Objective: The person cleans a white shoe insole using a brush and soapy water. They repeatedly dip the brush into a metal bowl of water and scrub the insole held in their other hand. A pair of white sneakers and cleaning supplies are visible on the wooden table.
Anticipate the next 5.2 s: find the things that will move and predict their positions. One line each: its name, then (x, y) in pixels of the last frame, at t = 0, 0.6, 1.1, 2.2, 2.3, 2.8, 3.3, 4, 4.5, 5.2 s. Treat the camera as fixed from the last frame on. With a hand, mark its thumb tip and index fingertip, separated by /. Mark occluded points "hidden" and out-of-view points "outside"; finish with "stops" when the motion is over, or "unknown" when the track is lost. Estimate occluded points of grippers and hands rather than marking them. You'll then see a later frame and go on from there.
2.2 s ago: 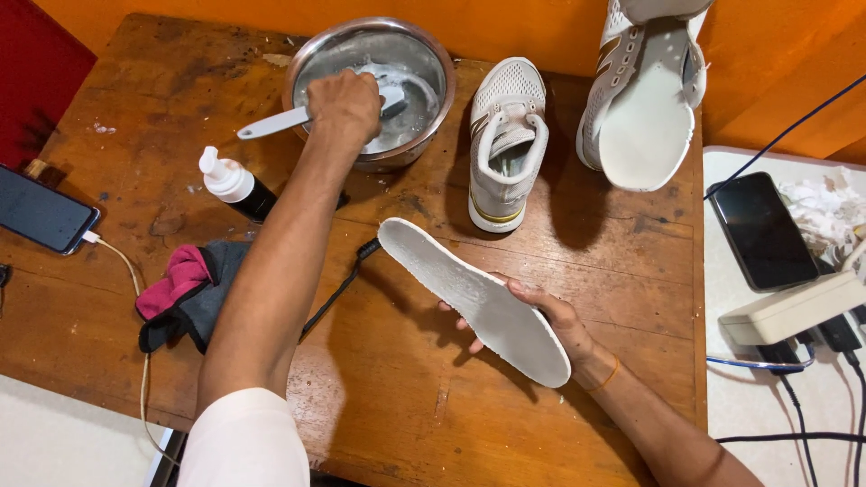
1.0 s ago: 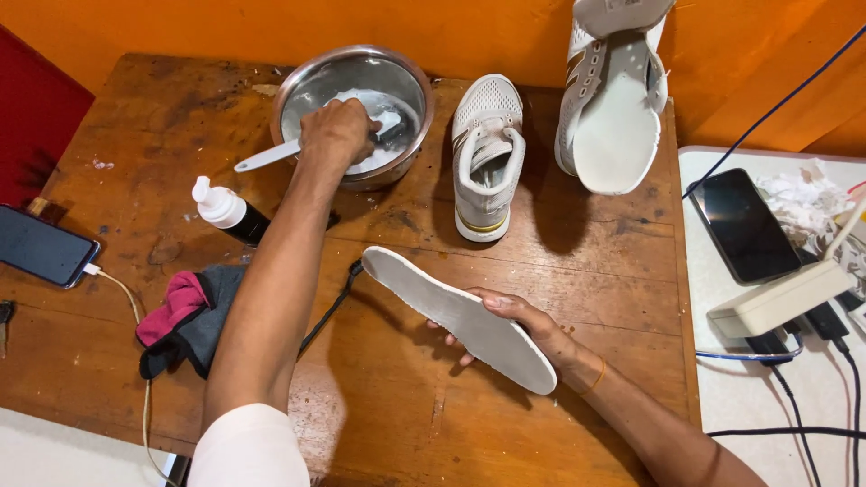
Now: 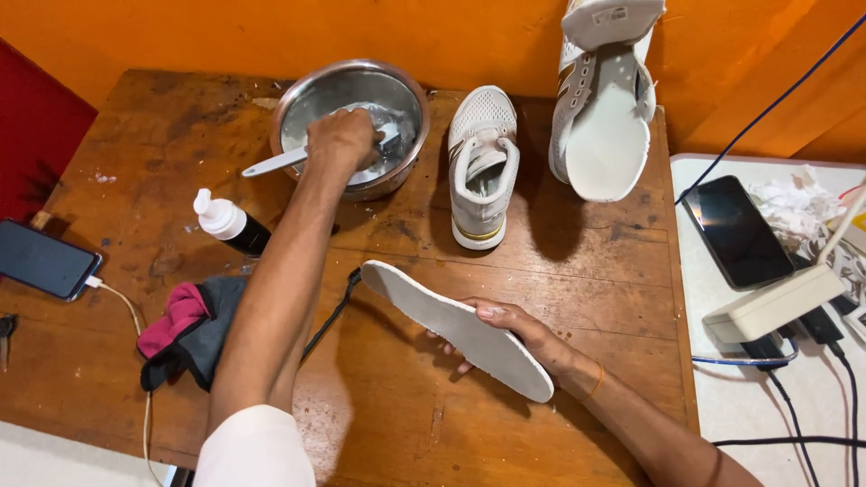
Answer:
white long-handled scrub brush with grey bristles: (322, 152) (299, 144) (273, 145) (242, 151) (245, 147) (229, 175) (250, 178) (254, 197) (272, 199) (263, 216)
left hand: (376, 161)/(365, 147) (351, 140)/(355, 129) (326, 144)/(341, 128) (309, 175)/(312, 165) (296, 142)/(305, 135) (297, 191)/(309, 170) (292, 167)/(305, 147) (309, 195)/(308, 181) (313, 192)/(328, 171) (299, 214)/(316, 169)
right hand: (481, 315)/(435, 310) (480, 312)/(438, 313) (477, 312)/(437, 310) (475, 309)/(432, 312) (473, 312)/(432, 314) (474, 314)/(433, 314) (471, 317)/(432, 311) (486, 299)/(429, 304) (491, 291)/(442, 285) (490, 300)/(445, 285)

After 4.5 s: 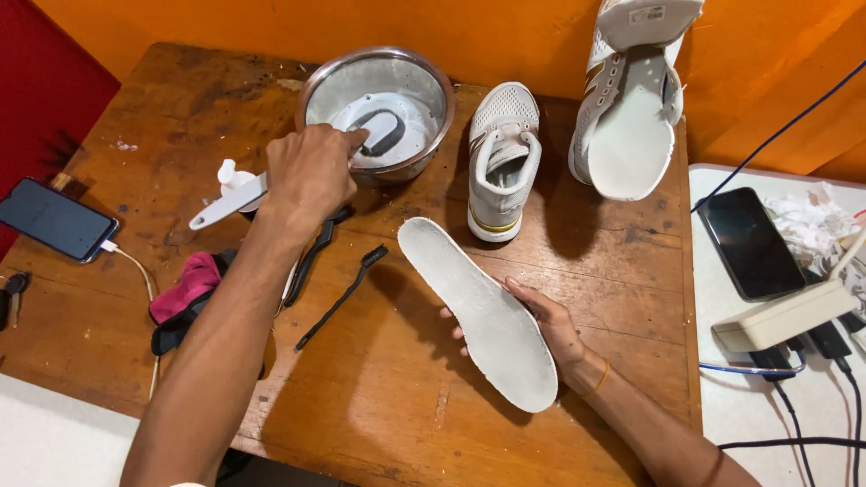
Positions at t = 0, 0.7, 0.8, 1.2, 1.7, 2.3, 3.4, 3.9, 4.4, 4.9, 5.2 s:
white long-handled scrub brush with grey bristles: (298, 174) (288, 190) (291, 189) (294, 198) (296, 179) (290, 204) (281, 180) (281, 198) (290, 192) (287, 199) (315, 185)
left hand: (339, 170)/(355, 152) (324, 191)/(344, 148) (327, 192)/(343, 143) (322, 196)/(345, 159) (316, 179)/(333, 125) (320, 209)/(339, 159) (297, 174)/(312, 134) (307, 194)/(328, 174) (311, 188)/(330, 155) (307, 195)/(333, 159) (330, 177)/(328, 142)

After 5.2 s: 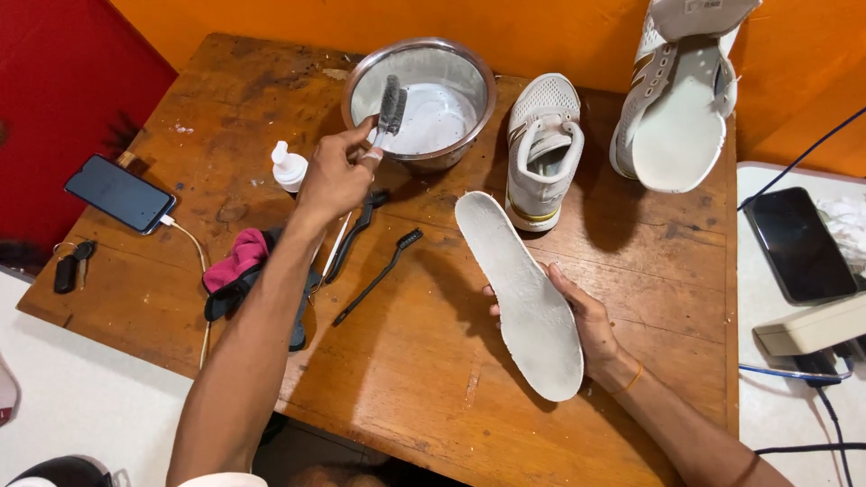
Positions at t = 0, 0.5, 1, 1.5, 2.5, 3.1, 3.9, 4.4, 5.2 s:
white shoe insole: (524, 294) (522, 295) (530, 299) (530, 303) (527, 308) (525, 312) stops
white long-handled scrub brush with grey bristles: (359, 169) (323, 177) (336, 183) (343, 166) (331, 150) (338, 183) (354, 165) (349, 145) (376, 170)
left hand: (374, 162)/(373, 129) (344, 168)/(375, 140) (364, 170)/(379, 139) (360, 161)/(374, 122) (340, 152)/(345, 104) (349, 178)/(367, 141) (362, 161)/(373, 113) (365, 144)/(372, 94) (398, 164)/(395, 127)
right hand: (552, 267)/(507, 256) (551, 267)/(499, 262) (554, 271)/(517, 245) (553, 273)/(516, 252) (551, 273)/(503, 267) (552, 282)/(511, 253) (552, 280)/(512, 253) (551, 283)/(509, 258) (555, 294)/(507, 259)

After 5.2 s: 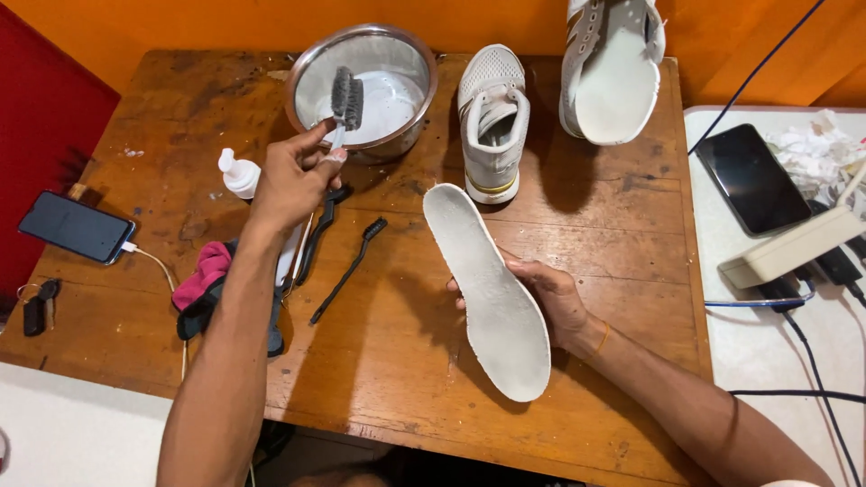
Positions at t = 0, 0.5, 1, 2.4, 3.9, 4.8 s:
white shoe insole: (491, 289) (503, 285) (516, 278) (520, 288) (574, 300) (557, 304)
white long-handled scrub brush with grey bristles: (321, 169) (327, 167) (301, 152) (412, 249) (400, 245) (420, 252)
left hand: (341, 160)/(333, 123) (341, 159)/(342, 122) (312, 142)/(296, 104) (452, 248)/(461, 229) (431, 243)/(451, 214) (457, 251)/(476, 228)
right hand: (509, 266)/(463, 239) (516, 269)/(476, 236) (517, 245)/(468, 231) (502, 274)/(479, 248) (533, 235)/(503, 267) (518, 250)/(512, 258)

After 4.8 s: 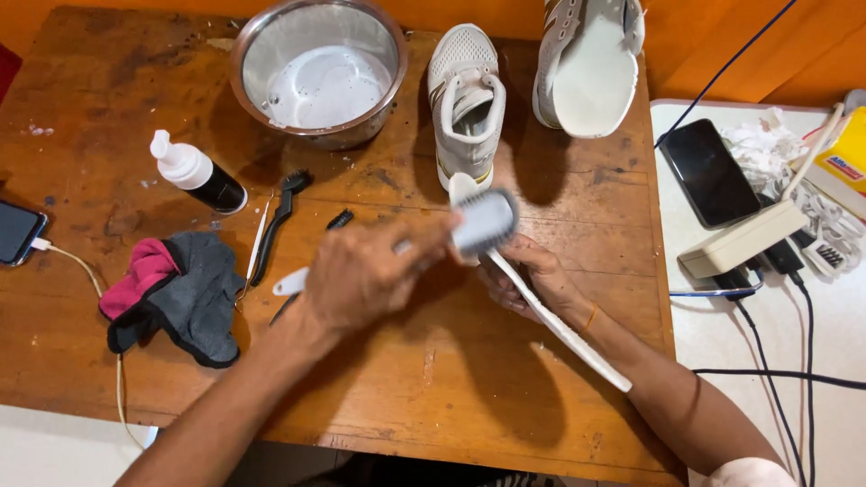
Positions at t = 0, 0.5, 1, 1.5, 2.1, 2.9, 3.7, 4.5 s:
white shoe insole: (539, 300) (534, 290) (531, 267) (526, 273) (526, 275) (541, 236) (540, 240) (555, 157)
white long-handled scrub brush with grey bristles: (399, 252) (365, 216) (451, 312) (429, 296) (428, 280) (448, 306) (455, 301) (431, 298)
left hand: (440, 250)/(459, 224) (397, 220)/(419, 177) (483, 323)/(517, 290) (472, 312)/(501, 280) (455, 278)/(483, 241) (481, 325)/(511, 279) (501, 315)/(491, 291) (461, 299)/(494, 276)
right hand: (499, 245)/(492, 254) (502, 235)/(481, 254) (510, 220)/(490, 223) (509, 216)/(490, 216) (509, 212)/(496, 197) (544, 188)/(532, 186) (577, 189)/(560, 183) (540, 206)/(527, 199)

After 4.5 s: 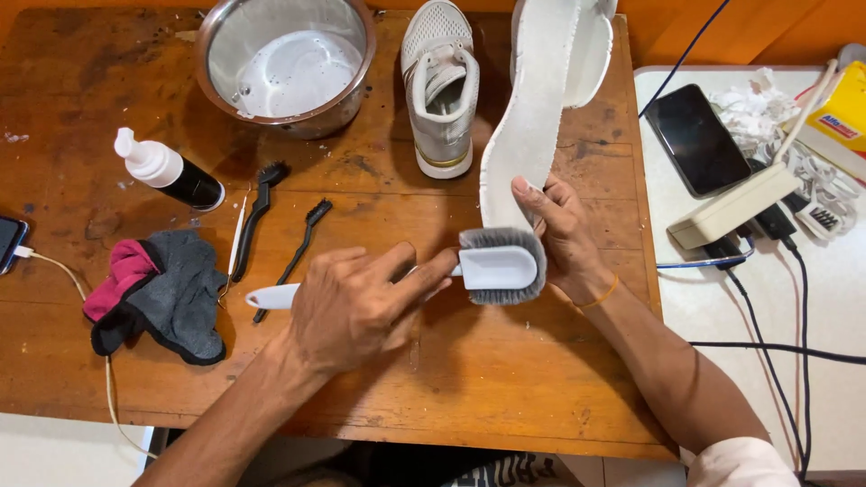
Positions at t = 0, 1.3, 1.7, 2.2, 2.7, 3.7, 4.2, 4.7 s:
white shoe insole: (530, 129) (540, 144) (559, 180) (529, 182) (541, 189) (459, 240) (490, 216) (483, 212)
white long-handled scrub brush with grey bristles: (403, 279) (372, 254) (359, 261) (391, 262) (367, 221) (376, 161) (349, 213) (341, 186)
left hand: (433, 278)/(466, 252) (400, 258)/(401, 237) (385, 258)/(388, 238) (408, 263)/(410, 251) (379, 222)/(384, 206) (406, 157)/(394, 181) (382, 212)/(376, 205) (375, 178)/(365, 169)
right hand: (518, 180)/(506, 174) (502, 189)/(514, 167) (490, 202)/(508, 184) (490, 205)/(499, 190) (493, 196)/(501, 189) (480, 239)/(458, 221) (484, 205)/(468, 195) (482, 206)/(467, 200)

